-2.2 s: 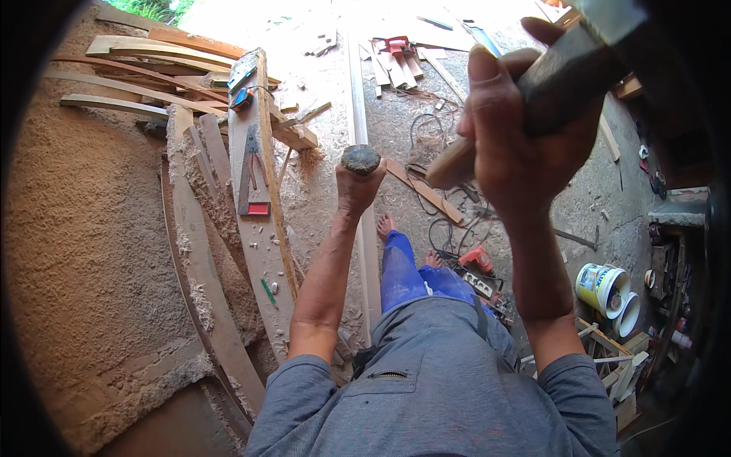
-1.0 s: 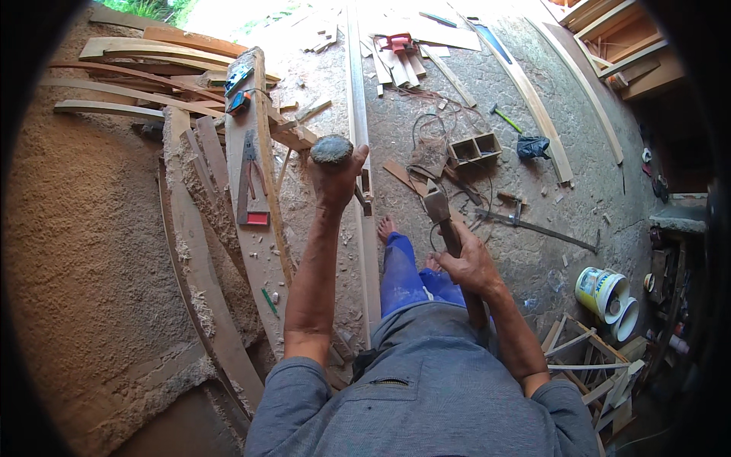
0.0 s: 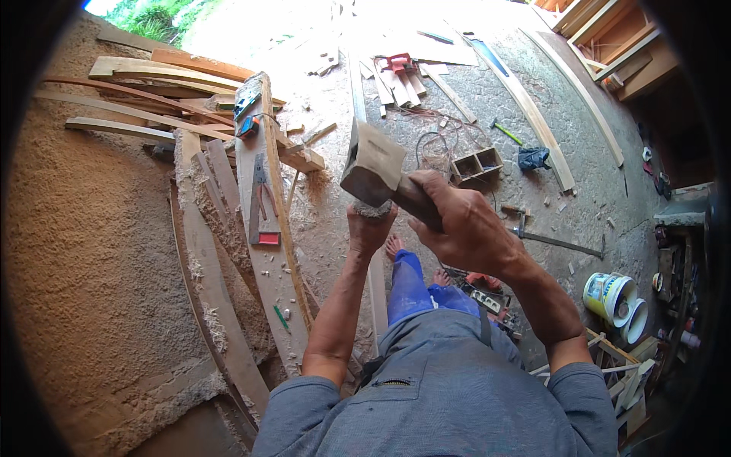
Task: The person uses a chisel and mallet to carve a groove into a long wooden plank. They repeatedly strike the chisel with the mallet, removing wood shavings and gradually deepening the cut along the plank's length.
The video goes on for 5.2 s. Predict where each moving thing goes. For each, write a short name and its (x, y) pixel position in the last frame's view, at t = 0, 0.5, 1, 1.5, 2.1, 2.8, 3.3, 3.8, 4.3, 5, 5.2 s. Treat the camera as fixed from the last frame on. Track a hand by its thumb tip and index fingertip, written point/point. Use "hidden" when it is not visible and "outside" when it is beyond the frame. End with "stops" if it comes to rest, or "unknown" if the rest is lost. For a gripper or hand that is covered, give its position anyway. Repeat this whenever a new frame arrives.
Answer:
wooden-handled chisel: (371, 209) (363, 196) (396, 284) (362, 200) (360, 206) (367, 226) (323, 162) (328, 143) (348, 139) (376, 204) (358, 167)
hatchet with wooden handle: (413, 199) (422, 222) (454, 245) (443, 240) (402, 206) (438, 228) (476, 236) (459, 226) (445, 216) (399, 141) (403, 146)
left hand: (395, 202)/(388, 195) (382, 177)/(376, 179) (417, 275)/(410, 274) (385, 197)/(374, 198) (386, 193)/(380, 190) (389, 212)/(377, 209) (361, 144)/(349, 155) (355, 137)/(347, 145) (365, 142)/(365, 149) (391, 189)/(381, 195) (372, 167)/(370, 169)
right hand: (422, 216)/(418, 173) (425, 241)/(427, 214) (442, 262)/(449, 248) (435, 258)/(440, 234) (417, 224)/(418, 197) (437, 243)/(440, 215) (467, 252)/(471, 242) (450, 242)/(456, 232) (438, 233)/(443, 217) (404, 158)/(398, 143) (405, 160)/(404, 144)

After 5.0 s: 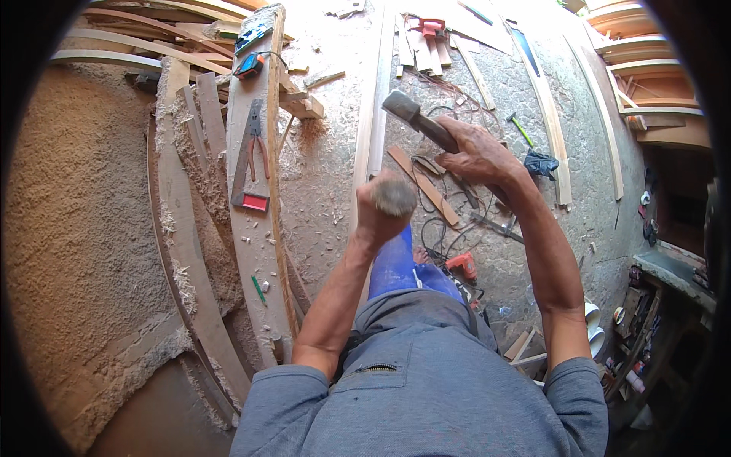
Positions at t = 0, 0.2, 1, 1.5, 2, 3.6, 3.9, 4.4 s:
wooden-handled chisel: (393, 198) (377, 146) (368, 134) (369, 133) (376, 148) (355, 158) (355, 137) (378, 140)
hatchet with wooden handle: (437, 134) (443, 143) (446, 141) (427, 127) (471, 224) (466, 261) stops
left hand: (413, 184)/(401, 188) (395, 150)/(391, 151) (392, 147)/(387, 154) (389, 133)/(353, 115) (389, 131)/(372, 122) (388, 159)/(364, 140) (389, 132)/(368, 127) (404, 143)/(399, 147)
right hand: (439, 155)/(435, 134) (442, 161)/(443, 139) (445, 163)/(445, 140) (436, 149)/(433, 132) (463, 238)/(466, 220) (459, 275)/(462, 266) (458, 274)/(460, 263) (458, 272)/(462, 260)

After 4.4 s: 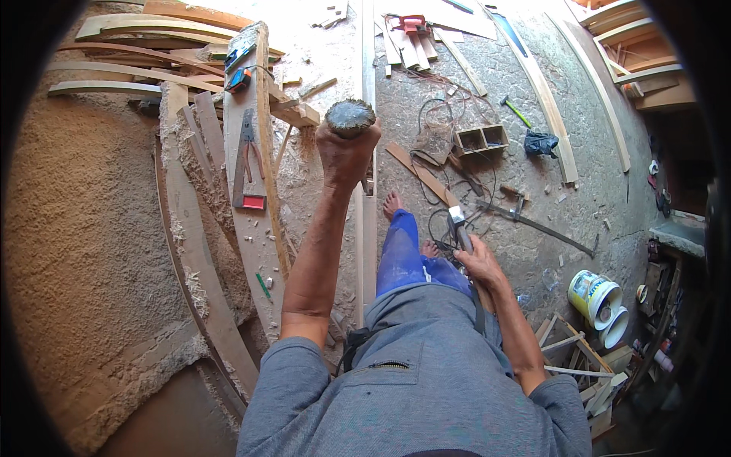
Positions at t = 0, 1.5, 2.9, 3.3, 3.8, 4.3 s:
wooden-handled chisel: (351, 122) (371, 187) (375, 250) (282, 117) (338, 109) (354, 86)
hatchet with wooden handle: (464, 239) (394, 170) (417, 252) (488, 236) (479, 220) (473, 222)
left hand: (376, 122)/(371, 126) (399, 191)/(392, 179) (383, 236)/(380, 228) (316, 116)/(295, 102) (375, 103)/(358, 101) (375, 87)/(369, 94)
right hand: (458, 253)/(462, 241) (400, 195)/(398, 174) (415, 281)/(413, 259) (471, 249)/(477, 234) (465, 235)/(470, 224) (461, 236)/(466, 227)

